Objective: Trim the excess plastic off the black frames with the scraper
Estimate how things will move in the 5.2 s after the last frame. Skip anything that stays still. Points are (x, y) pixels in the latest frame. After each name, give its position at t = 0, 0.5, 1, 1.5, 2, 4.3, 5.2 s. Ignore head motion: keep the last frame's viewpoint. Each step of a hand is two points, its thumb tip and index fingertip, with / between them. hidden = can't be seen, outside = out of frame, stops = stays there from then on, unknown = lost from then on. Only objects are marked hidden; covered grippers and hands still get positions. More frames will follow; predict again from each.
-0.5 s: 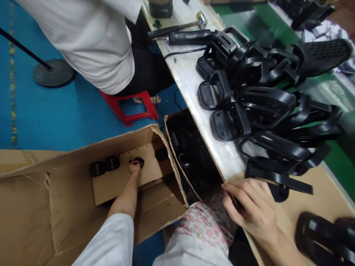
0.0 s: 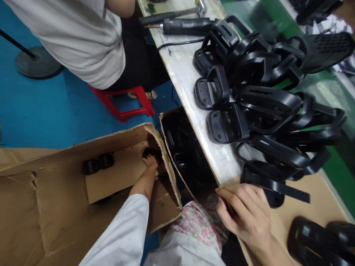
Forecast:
bunch of black plastic frames: (139, 170) (147, 182) outside outside outside hidden outside
right hand: (221, 193)/(218, 193) (221, 196)/(219, 197) outside outside outside (212, 188)/(203, 173) (214, 193)/(210, 176)

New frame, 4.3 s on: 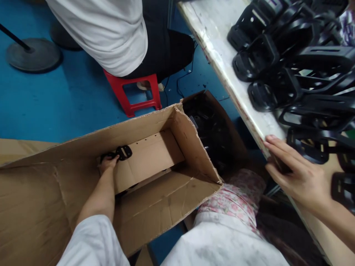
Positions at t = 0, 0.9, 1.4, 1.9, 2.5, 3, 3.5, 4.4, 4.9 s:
black plastic frame with handle: hidden hidden hidden hidden hidden outside outside (325, 201) (325, 201)
bunch of black plastic frames: hidden hidden (225, 180) outside outside outside outside hidden hidden
right hand: (267, 157)/(266, 140) (272, 161)/(271, 143) outside outside outside outside outside (343, 265)/(332, 258) (342, 259)/(323, 251)

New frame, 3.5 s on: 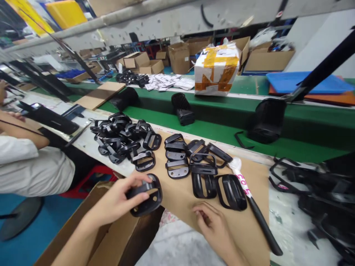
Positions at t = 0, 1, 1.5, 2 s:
black plastic frame with handle: (144, 195) (163, 184) stops
cardboard divider sheet: (106, 238) (106, 238) (123, 237) hidden
left hand: (148, 194)/(151, 185) (108, 216)/(112, 218) (130, 239)/(132, 242) unknown
right hand: (199, 212)/(192, 213) (164, 219)/(161, 219) (158, 217)/(162, 218) (153, 218)/(163, 216)

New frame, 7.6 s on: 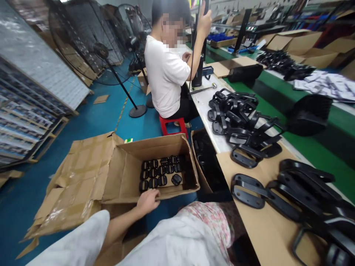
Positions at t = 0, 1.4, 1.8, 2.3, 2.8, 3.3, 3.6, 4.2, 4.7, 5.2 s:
large open cardboard box: (151, 170) hidden outside stops

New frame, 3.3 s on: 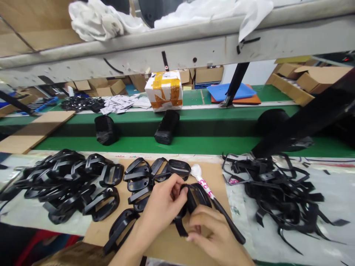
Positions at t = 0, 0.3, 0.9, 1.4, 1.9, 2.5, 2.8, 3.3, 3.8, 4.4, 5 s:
black plastic frame with handle: (199, 198) (199, 198) (206, 200) (214, 218) (204, 216) (203, 218) (206, 221) (211, 233) (214, 232) (216, 229) (226, 240)
thin black U-shaped strip: (180, 220) (209, 196) (217, 183) (218, 180) (222, 202) hidden hidden hidden hidden hidden hidden
left hand: (184, 189)/(182, 192) (198, 186)/(198, 178) (197, 204)/(207, 208) (207, 212)/(201, 185) (200, 195)/(204, 208) (196, 203)/(197, 203) (201, 201)/(201, 201) (202, 209)/(206, 209) (208, 214)/(208, 213) (206, 209)/(207, 214) (204, 209)/(208, 226)
right hand: (188, 234)/(187, 224) (216, 214)/(211, 210) (229, 205)/(224, 201) (237, 194)/(231, 195) (240, 231)/(233, 228) (218, 242)/(211, 239) (216, 245)/(206, 242) (219, 239)/(219, 200) (212, 239)/(209, 207) (217, 232)/(209, 202) (233, 252)/(211, 210)

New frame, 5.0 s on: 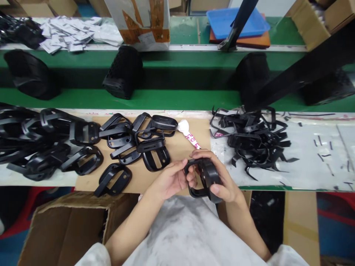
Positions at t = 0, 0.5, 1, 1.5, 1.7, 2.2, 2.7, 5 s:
mallet-like tool with white wrapped head: (196, 145) (196, 145) (196, 145) (196, 145) (200, 145) (203, 144) (222, 148) (212, 165)
black plastic frame with handle: (205, 179) (205, 175) (196, 171) (188, 183) (192, 186) (191, 180) (199, 159) (200, 135)
left hand: (188, 158)/(190, 171) (188, 156)/(191, 169) (193, 178)/(188, 183) (187, 170)/(183, 176) (189, 169)/(184, 176) (188, 164)/(185, 172) (192, 154)/(194, 157) (128, 188)/(120, 176)
right hand: (211, 188)/(195, 158) (210, 182)/(195, 155) (189, 183)/(187, 154) (211, 161)/(206, 145) (202, 160)/(201, 148) (207, 156)/(202, 147) (224, 157)/(218, 149) (214, 175)/(213, 167)

